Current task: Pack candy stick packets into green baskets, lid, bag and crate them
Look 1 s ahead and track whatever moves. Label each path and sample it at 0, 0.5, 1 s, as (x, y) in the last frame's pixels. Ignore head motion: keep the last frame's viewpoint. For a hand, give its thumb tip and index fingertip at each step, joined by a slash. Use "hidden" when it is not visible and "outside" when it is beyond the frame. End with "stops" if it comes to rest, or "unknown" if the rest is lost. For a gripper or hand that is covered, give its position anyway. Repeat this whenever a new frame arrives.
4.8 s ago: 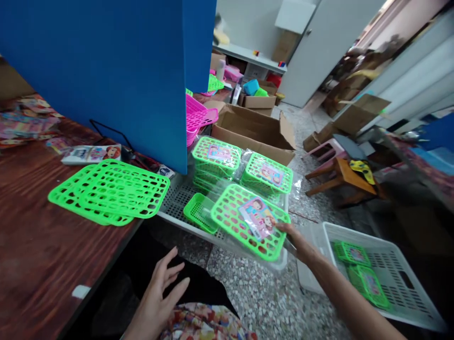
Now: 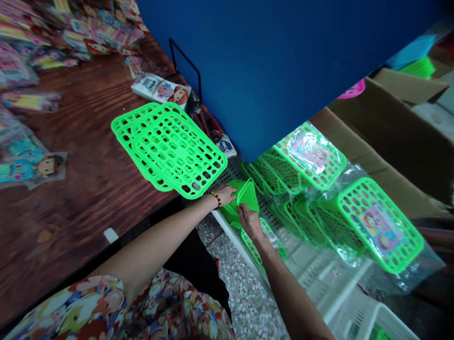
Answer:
right hand: (239, 208)/(237, 208) (239, 207)/(237, 208) (262, 224)/(260, 221)

